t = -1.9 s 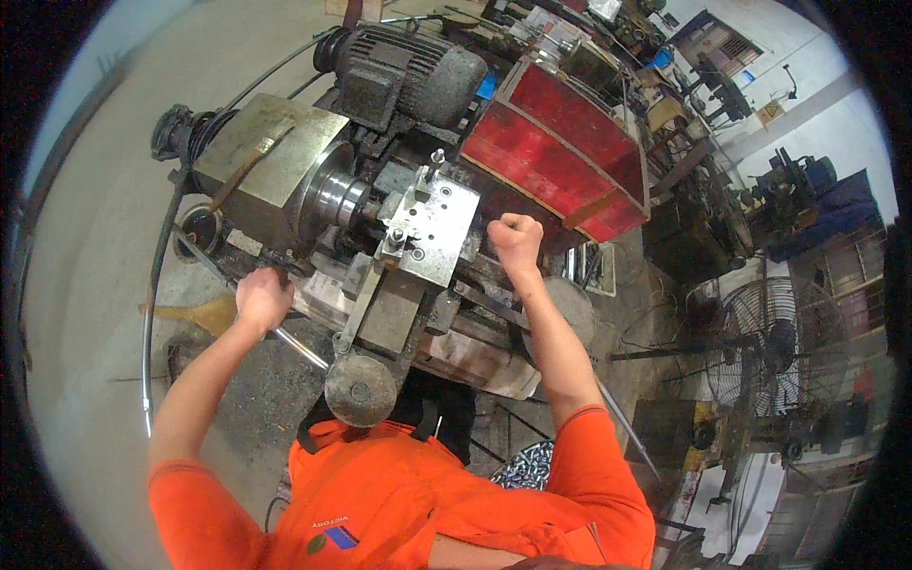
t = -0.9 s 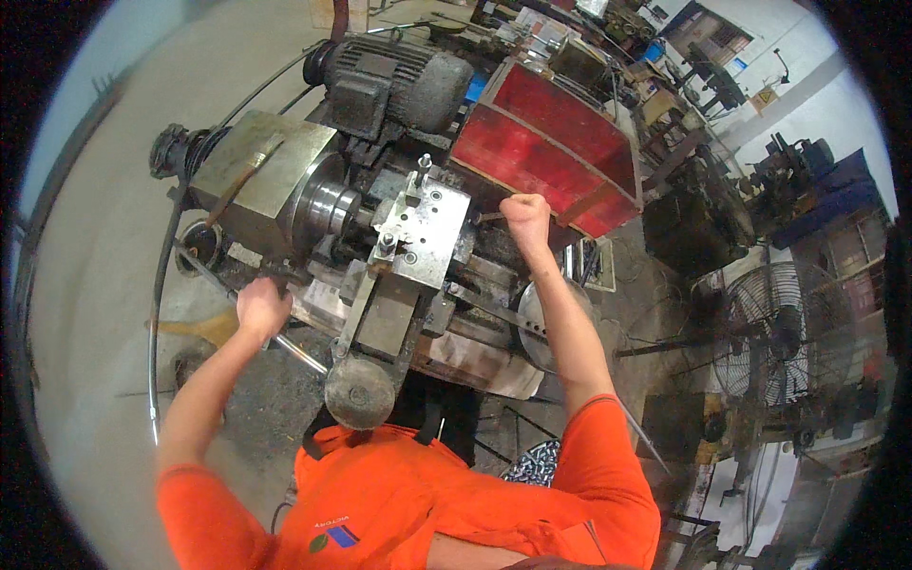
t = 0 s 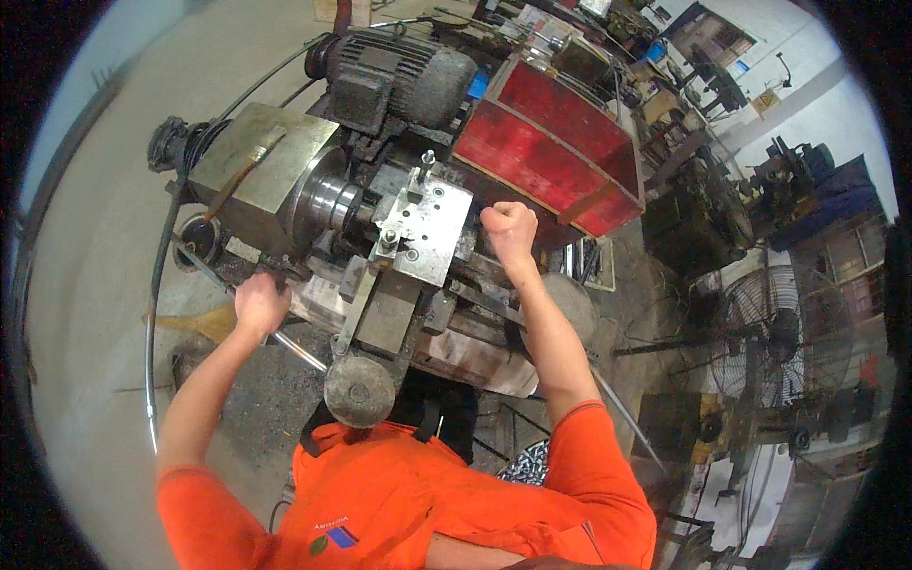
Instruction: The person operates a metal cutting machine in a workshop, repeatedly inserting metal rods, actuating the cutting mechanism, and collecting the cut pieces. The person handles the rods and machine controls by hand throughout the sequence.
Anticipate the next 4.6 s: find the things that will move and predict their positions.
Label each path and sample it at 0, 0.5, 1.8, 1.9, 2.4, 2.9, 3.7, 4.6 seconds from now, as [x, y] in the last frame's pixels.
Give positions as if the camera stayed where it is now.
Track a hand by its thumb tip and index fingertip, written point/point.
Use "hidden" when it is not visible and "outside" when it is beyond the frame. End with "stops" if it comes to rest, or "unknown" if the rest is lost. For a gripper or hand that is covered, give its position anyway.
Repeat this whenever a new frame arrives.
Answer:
steel feed lever on large disc: [624, 416] [624, 416] [626, 415] [626, 413] [644, 397] [623, 417] [631, 419] [631, 419]
steel cross-slide lever with round hub: [252, 315] [254, 314] [248, 312] [248, 312] [251, 308] [252, 311] [236, 305] [244, 306]
left hand: [285, 290]/[278, 289] [285, 289]/[273, 287] [285, 290]/[277, 286] [284, 289]/[275, 286] [289, 289]/[278, 286] [284, 285]/[276, 281] [267, 274]/[263, 267] [273, 274]/[263, 266]
right hand: [491, 214]/[498, 224] [506, 189]/[508, 200] [601, 393]/[608, 376] [602, 398]/[617, 381] [614, 375]/[624, 363] [609, 404]/[625, 385] [588, 481]/[586, 483] [538, 517]/[544, 512]

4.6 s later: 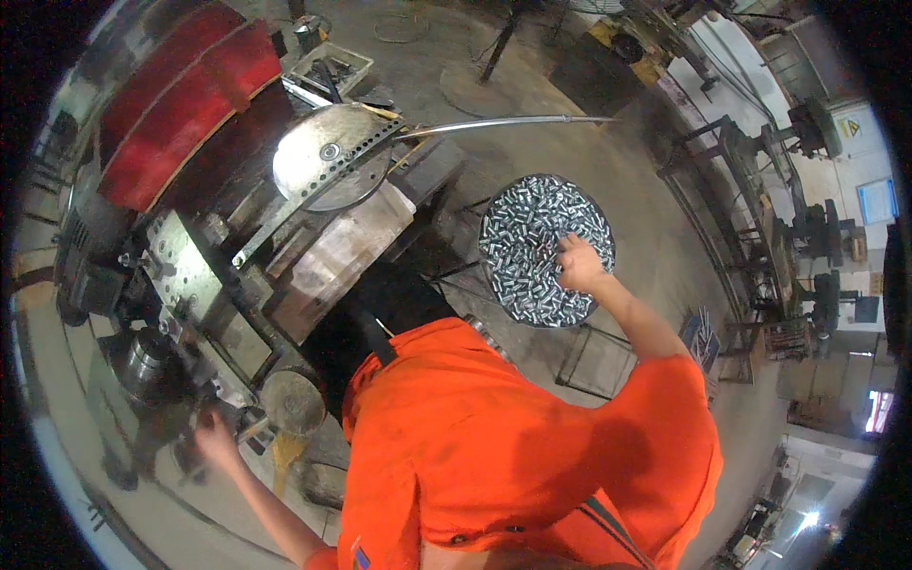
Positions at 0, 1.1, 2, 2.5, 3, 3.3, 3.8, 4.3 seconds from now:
long steel clamping lever: [185, 510] [185, 510] [185, 510] [247, 530] [230, 549] stops
sliding steel tool block: [185, 271] [185, 271] [185, 271] [185, 271] [185, 271] [185, 271] [185, 271] [215, 248]
small cylindrical metal piece: [561, 245] [269, 318] [177, 313] stops
left hand: [212, 408]/[207, 411] [245, 346]/[261, 340] [293, 562]/[285, 565] [312, 563]/[309, 565] outside outside [276, 440]/[263, 442] [216, 467]/[220, 465]
right hand: [564, 274]/[564, 265] [294, 356]/[268, 353] [182, 332]/[178, 320] [177, 333]/[175, 324] [178, 331]/[177, 322] [178, 333]/[175, 328] [376, 168]/[357, 158] [529, 136]/[533, 123]

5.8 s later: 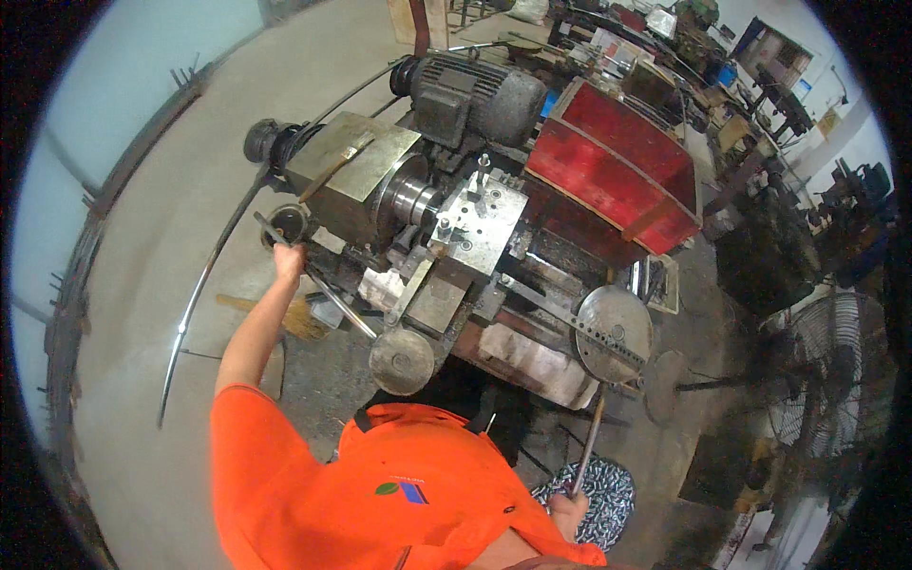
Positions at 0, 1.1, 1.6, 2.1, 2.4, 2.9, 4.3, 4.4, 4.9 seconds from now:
long steel clamping lever: [200, 285] [200, 285] [200, 285] [211, 269] [214, 266] [237, 270] [233, 279] stops
steel feed lever on large disc: [584, 459] [672, 443] stops
small cylindrical metal piece: [436, 211] [436, 211] [436, 211] [435, 209] [434, 207] [433, 205] [445, 301] [450, 302] [454, 303]
left hand: [301, 244]/[293, 245] [338, 318]/[326, 313] [275, 280]/[272, 270] [202, 301]/[192, 310] [206, 302]/[197, 312] [235, 330]/[225, 332] [404, 301]/[408, 301] [389, 300]/[389, 281] [408, 308]/[411, 292]
right hand: [562, 496]/[570, 493] [573, 432]/[581, 420] [496, 268]/[497, 244] [427, 229]/[433, 224] [424, 226]/[429, 219] [431, 223]/[432, 216] [447, 343]/[433, 316] [453, 343]/[440, 315] [459, 339]/[444, 315]

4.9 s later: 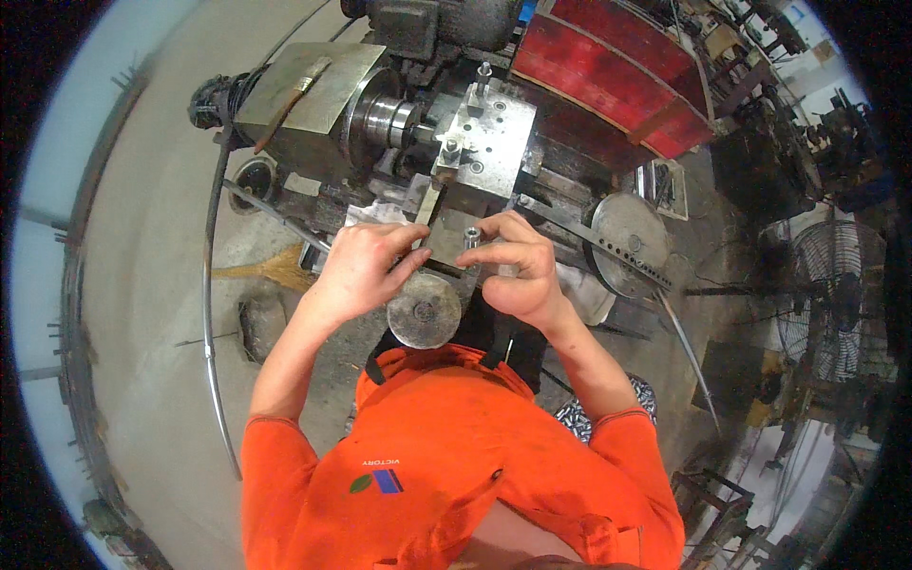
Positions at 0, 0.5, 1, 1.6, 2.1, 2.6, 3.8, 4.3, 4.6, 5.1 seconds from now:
small cylindrical metal piece: [472, 237] [475, 242] [483, 232] [494, 217] [542, 134] hidden hidden hidden hidden hidden
left hand: [423, 255]/[422, 234] [452, 257]/[467, 229] [436, 260]/[450, 243] [420, 243]/[435, 225] [395, 238]/[398, 229] [390, 232]/[390, 222] [371, 231]/[378, 222] [367, 228]/[375, 215] [395, 214]/[396, 206] [518, 264]/[519, 295]
right hand: [490, 282]/[469, 257] [491, 278]/[472, 254] [499, 277]/[478, 249] [512, 259]/[492, 231] [559, 171]/[549, 146] [640, 114]/[642, 89] [619, 419]/[623, 418] [633, 414]/[634, 416] [639, 402]/[639, 378] [532, 336]/[521, 302]

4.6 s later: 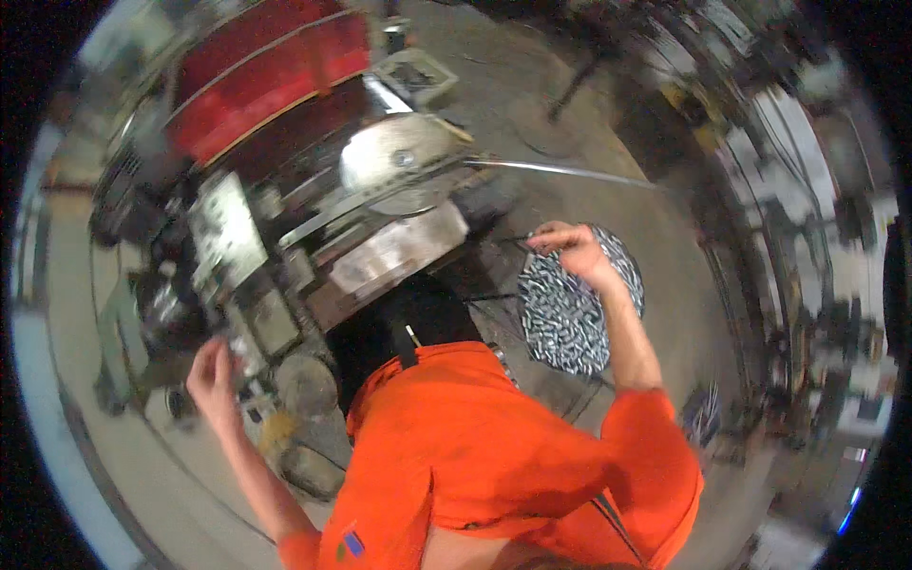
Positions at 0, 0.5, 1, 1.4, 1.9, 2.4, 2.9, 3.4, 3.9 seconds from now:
long steel clamping lever: [185, 467] [185, 467] [185, 467] [197, 502] [193, 487] [177, 504] stops
steel feed lever on large disc: [567, 171] [567, 171] [567, 171] [567, 171] [567, 171] [567, 171] [567, 171] [570, 177] [552, 246]
sliding steel tool block: [228, 231] [228, 231] [228, 231] [228, 231] [228, 231] [228, 231] [228, 231] [228, 231] [211, 243]
small cylindrical metal piece: hidden [312, 312] [241, 283] [207, 267] stops
left hand: [229, 347]/[229, 339] [291, 306]/[325, 319] [239, 336]/[252, 339] [206, 484]/[195, 482] [252, 507]/[250, 511] [210, 529]/[207, 528] [236, 433]/[231, 433] [243, 413]/[232, 408] [188, 404]/[190, 406]
right hand: [558, 262]/[534, 245] [358, 339]/[315, 330] [271, 346]/[252, 342] [217, 273]/[213, 268] [215, 279]/[206, 274] [220, 272]/[208, 272] [257, 243]/[228, 229] [549, 179]/[545, 154] [574, 277]/[579, 271]

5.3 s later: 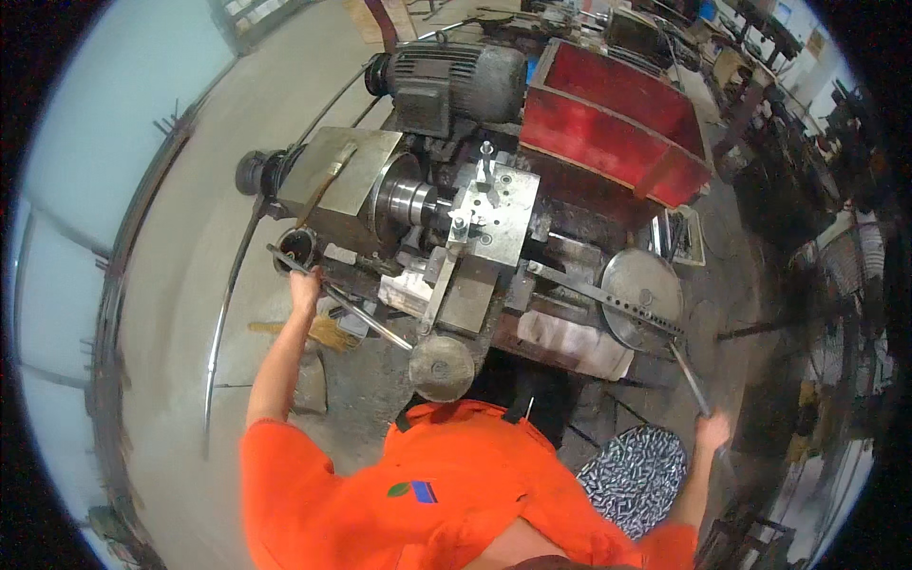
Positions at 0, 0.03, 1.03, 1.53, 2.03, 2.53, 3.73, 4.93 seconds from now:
long steel clamping lever: [221, 321] [221, 321] [221, 321] [221, 321] [253, 311] [246, 345] stops
small cylindrical metal piece: [440, 208] [440, 208] [440, 208] [441, 231] [443, 259] [444, 293] [478, 306] hidden
left hand: [317, 265]/[313, 267] [317, 265]/[314, 267] [350, 330]/[340, 319] [214, 310]/[213, 313] [262, 359]/[257, 374] [424, 294]/[413, 297] [460, 313]/[459, 307] [396, 300]/[400, 290]
right hand: [703, 422]/[714, 414] [707, 416]/[721, 407] [638, 365]/[642, 344] [436, 225]/[438, 212] [439, 225]/[447, 216] [458, 337]/[442, 312] [493, 348]/[472, 314] [702, 351]/[708, 327]

